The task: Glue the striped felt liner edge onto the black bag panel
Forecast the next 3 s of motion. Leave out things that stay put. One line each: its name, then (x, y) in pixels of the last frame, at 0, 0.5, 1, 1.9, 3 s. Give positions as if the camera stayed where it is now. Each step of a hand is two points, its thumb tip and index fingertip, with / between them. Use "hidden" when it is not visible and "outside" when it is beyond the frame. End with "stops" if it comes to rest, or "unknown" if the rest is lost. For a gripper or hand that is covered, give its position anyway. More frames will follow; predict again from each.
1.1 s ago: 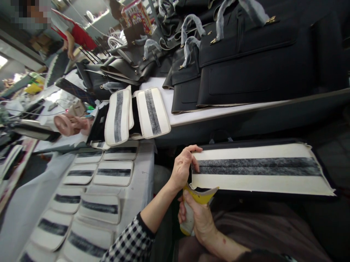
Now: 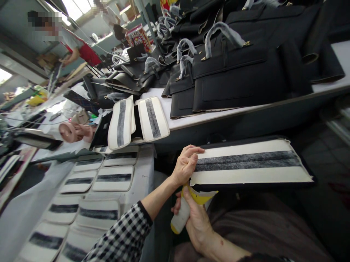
yellow and white glue bottle: (188, 207) (189, 207) (191, 206) (196, 201) (202, 199)
black bag with striped felt liner: (249, 162) (245, 162) (247, 158) (251, 151) (254, 150)
right hand: (187, 187)/(180, 195) (187, 186)/(180, 197) (186, 187)/(180, 197) (191, 182)/(185, 198) (197, 175)/(191, 190)

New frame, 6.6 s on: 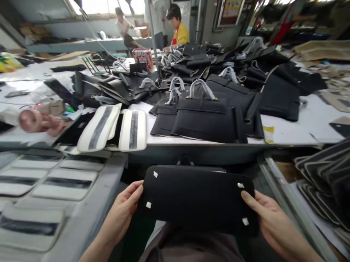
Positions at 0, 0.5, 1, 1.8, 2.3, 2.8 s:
black base panel with four studs: (198, 199) (195, 186) (194, 184) (190, 184) (195, 186) (192, 186)
left hand: (143, 185)/(150, 180) (155, 177)/(151, 179) (156, 174)/(156, 166) (156, 174)/(154, 168) (155, 175)/(156, 167) (154, 176)/(155, 168)
right hand: (243, 191)/(231, 184) (228, 175)/(231, 167) (223, 173)/(227, 168) (224, 174)/(226, 169) (225, 176)/(228, 172) (223, 175)/(225, 171)

